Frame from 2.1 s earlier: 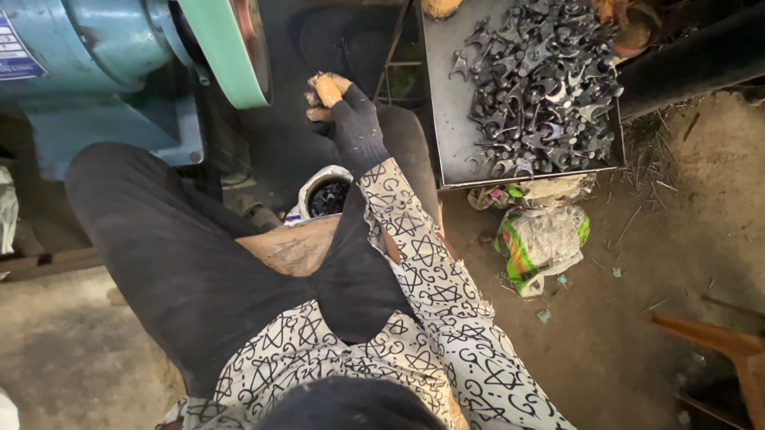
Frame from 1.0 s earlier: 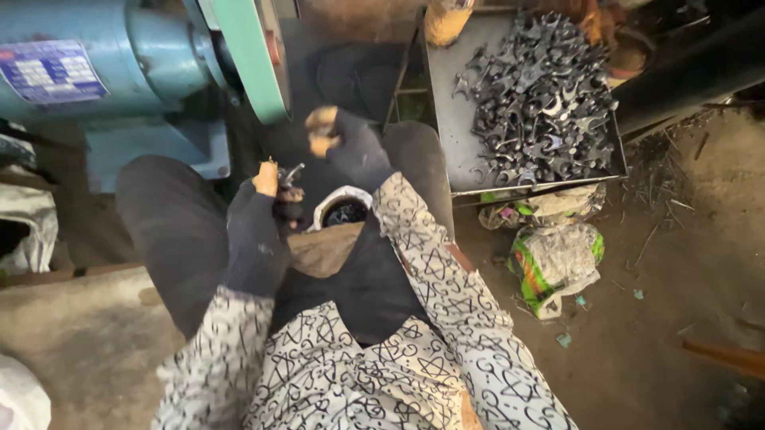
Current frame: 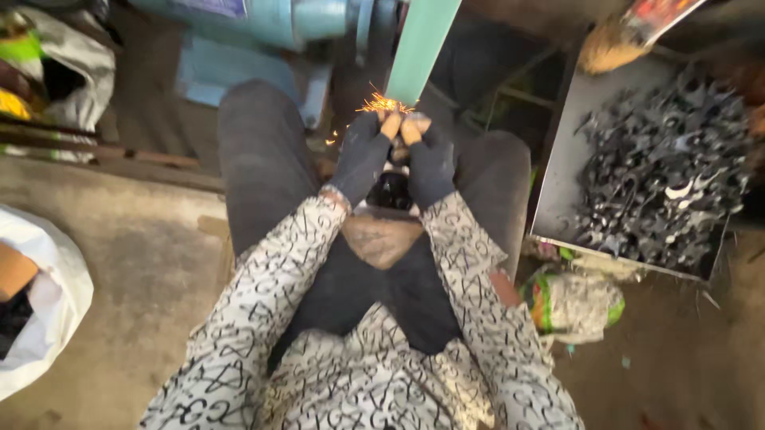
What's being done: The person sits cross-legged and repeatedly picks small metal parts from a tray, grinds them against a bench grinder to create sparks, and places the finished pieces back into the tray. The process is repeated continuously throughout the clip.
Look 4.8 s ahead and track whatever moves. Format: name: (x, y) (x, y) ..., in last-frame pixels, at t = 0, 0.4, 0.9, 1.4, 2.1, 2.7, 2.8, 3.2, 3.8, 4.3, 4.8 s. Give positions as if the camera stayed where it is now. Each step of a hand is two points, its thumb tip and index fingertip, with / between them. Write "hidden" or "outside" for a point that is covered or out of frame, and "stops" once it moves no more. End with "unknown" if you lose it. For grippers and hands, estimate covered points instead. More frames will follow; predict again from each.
small forked metal part: (400, 113) (418, 110) (385, 103) (386, 112) (414, 114) (403, 115) (407, 112) (393, 128) (404, 109) (390, 108) (402, 132)
left hand: (396, 116)/(404, 121) (423, 119)/(422, 125) (377, 110)/(382, 108) (375, 114)/(377, 122) (414, 114)/(417, 126) (399, 118)/(403, 113) (404, 127)/(405, 118) (393, 140)/(388, 117) (395, 112)/(394, 118) (375, 110)/(375, 116) (392, 141)/(385, 142)
right hand: (408, 124)/(401, 127) (430, 91)/(434, 79) (391, 120)/(385, 117) (390, 121)/(389, 123) (416, 128)/(411, 131) (414, 121)/(412, 127) (418, 126)/(418, 129) (406, 144)/(405, 131) (408, 123)/(401, 122) (388, 116)/(384, 118) (399, 154)/(401, 118)

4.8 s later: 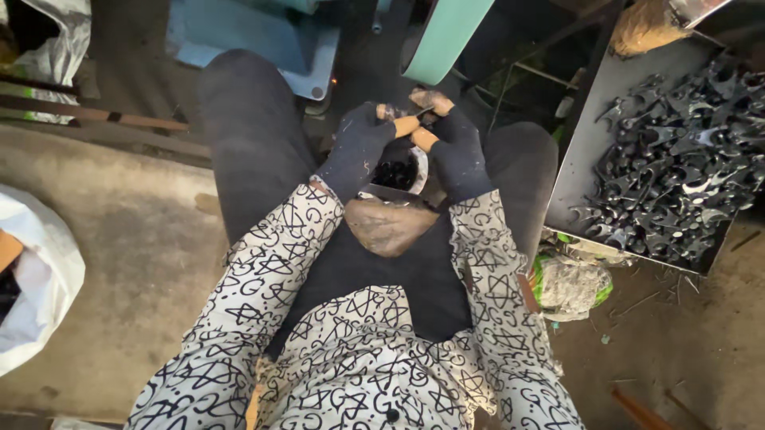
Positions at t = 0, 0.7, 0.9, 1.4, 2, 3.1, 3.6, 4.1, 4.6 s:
small forked metal part: (417, 113) (413, 110) (414, 97) (419, 118) (408, 122) (414, 90) (416, 89) hidden hidden
left hand: (406, 123)/(398, 122) (406, 107)/(411, 118) (387, 95)/(404, 98) (408, 126)/(408, 127) (403, 114)/(410, 120) (418, 114)/(421, 116) (412, 92)/(405, 97) (425, 160)/(414, 137) (412, 173)/(408, 148)
right hand: (413, 137)/(417, 97) (396, 119)/(399, 95) (405, 106)/(401, 90) (395, 148)/(405, 104) (390, 149)/(416, 97) (413, 101)/(409, 92) (420, 102)/(417, 97) (522, 122)/(547, 109) (565, 201)/(636, 184)

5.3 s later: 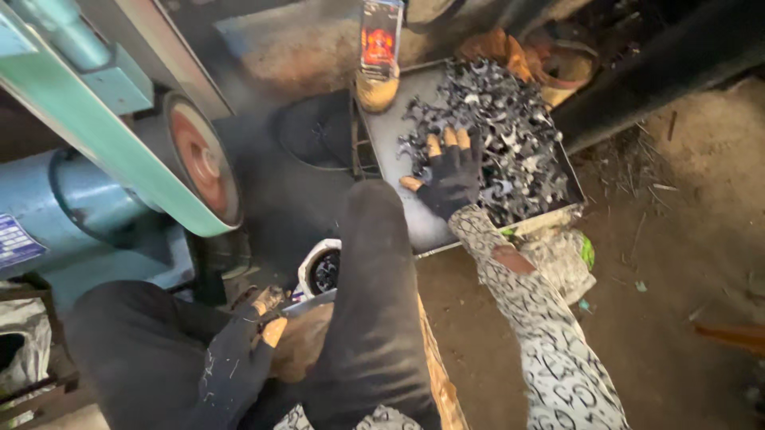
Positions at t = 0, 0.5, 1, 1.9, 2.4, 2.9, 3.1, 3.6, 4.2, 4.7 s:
small forked metal part: hidden hidden hidden hidden hidden (248, 256) (246, 250) (249, 226) (235, 239) (223, 235)
left hand: (276, 326)/(265, 300) (280, 299)/(274, 281) (288, 291)/(280, 273) (300, 289)/(293, 273) (295, 285)/(287, 277) (250, 261)/(250, 257) (243, 259)/(241, 249) (247, 234)/(258, 232) (228, 246)/(233, 238) (214, 241)/(220, 239)
right hand: (406, 177)/(432, 133) (392, 114)/(403, 100) (395, 119)/(406, 107) (388, 126)/(398, 107) (389, 127)/(395, 109) (246, 259)/(252, 253) (255, 253)/(253, 255) (253, 224)/(252, 220) (249, 247)/(244, 247) (230, 243)/(229, 240)

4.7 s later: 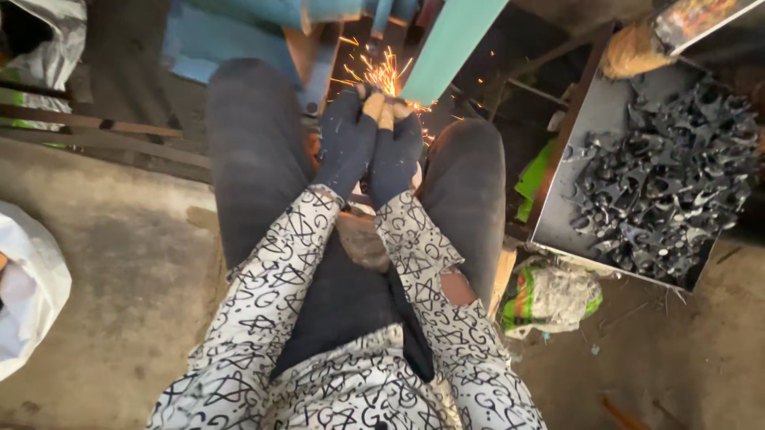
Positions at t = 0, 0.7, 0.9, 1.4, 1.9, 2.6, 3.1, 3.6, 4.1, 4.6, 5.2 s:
small forked metal part: (386, 97) (425, 112) (419, 110) (413, 110) (406, 131) (390, 100) (406, 131) (406, 124) (410, 120) (409, 124) (411, 157)
left hand: (378, 97)/(379, 98) (428, 112)/(428, 129) (426, 116)/(428, 129) (406, 115)/(404, 117) (390, 143)/(383, 117) (383, 105)/(384, 104) (405, 144)/(404, 142) (392, 124)/(399, 129) (388, 126)/(406, 135) (400, 122)/(408, 118) (425, 165)/(408, 142)
right hand: (386, 110)/(383, 105) (428, 130)/(422, 126) (421, 132)/(412, 134) (409, 128)/(406, 120) (410, 139)/(407, 129) (393, 115)/(392, 115) (394, 158)/(399, 119) (390, 142)/(394, 111) (397, 136)/(396, 114) (405, 137)/(405, 118) (574, 141)/(585, 122)

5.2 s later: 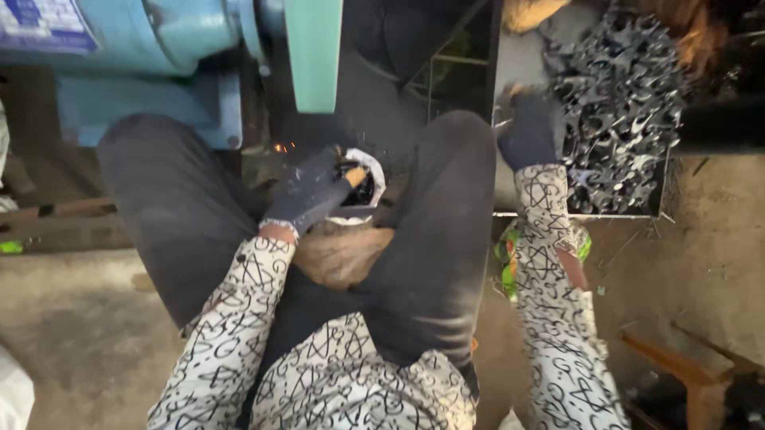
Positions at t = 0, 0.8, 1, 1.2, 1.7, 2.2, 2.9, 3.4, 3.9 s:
small forked metal part: hidden (323, 150) (324, 141) (332, 131) (345, 113) (327, 128) (310, 119) (345, 118) (322, 117)
left hand: (359, 169)/(338, 150) (318, 151)/(320, 145) (316, 148)/(316, 131) (320, 138)/(328, 139) (344, 125)/(347, 123) (312, 132)/(312, 121) (300, 125)/(312, 128) (341, 121)/(353, 139) (320, 121)/(323, 127)
right hand: (497, 105)/(501, 84) (330, 158)/(334, 150) (327, 149)/(326, 151) (336, 144)/(329, 146) (357, 110)/(356, 100) (337, 137)/(332, 135) (319, 132)/(324, 127) (352, 132)/(347, 134) (324, 144)/(313, 129)

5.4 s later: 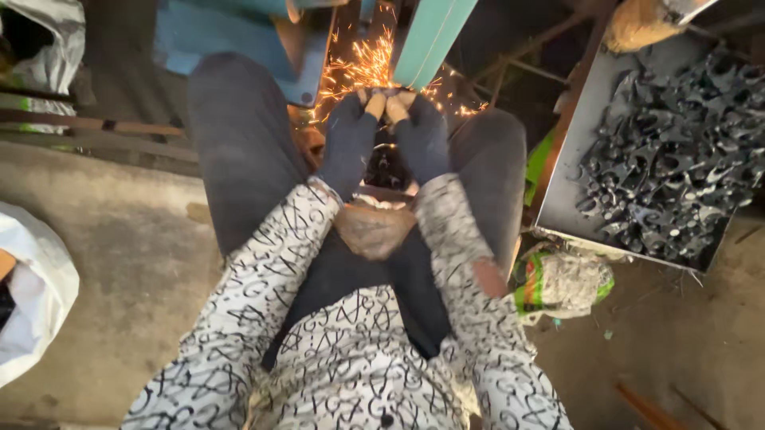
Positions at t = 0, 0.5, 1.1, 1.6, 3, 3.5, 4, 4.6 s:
small forked metal part: (386, 92) (405, 104) (401, 124) (403, 93) hidden hidden hidden hidden
small forked metal part: hidden hidden hidden hidden hidden (417, 93) (424, 96) (384, 83)
left hand: (378, 95)/(381, 97) (387, 100)/(405, 100) (387, 120)/(404, 126) (388, 101)/(405, 109) (413, 129)/(413, 132) (409, 100)/(421, 103) (408, 105)/(411, 101) (373, 87)/(380, 88)
right hand: (391, 103)/(389, 99) (398, 119)/(393, 98) (385, 141)/(391, 104) (406, 112)/(398, 106) (462, 111)/(475, 96) (419, 99)/(416, 94) (426, 102)/(425, 97) (386, 95)/(379, 91)

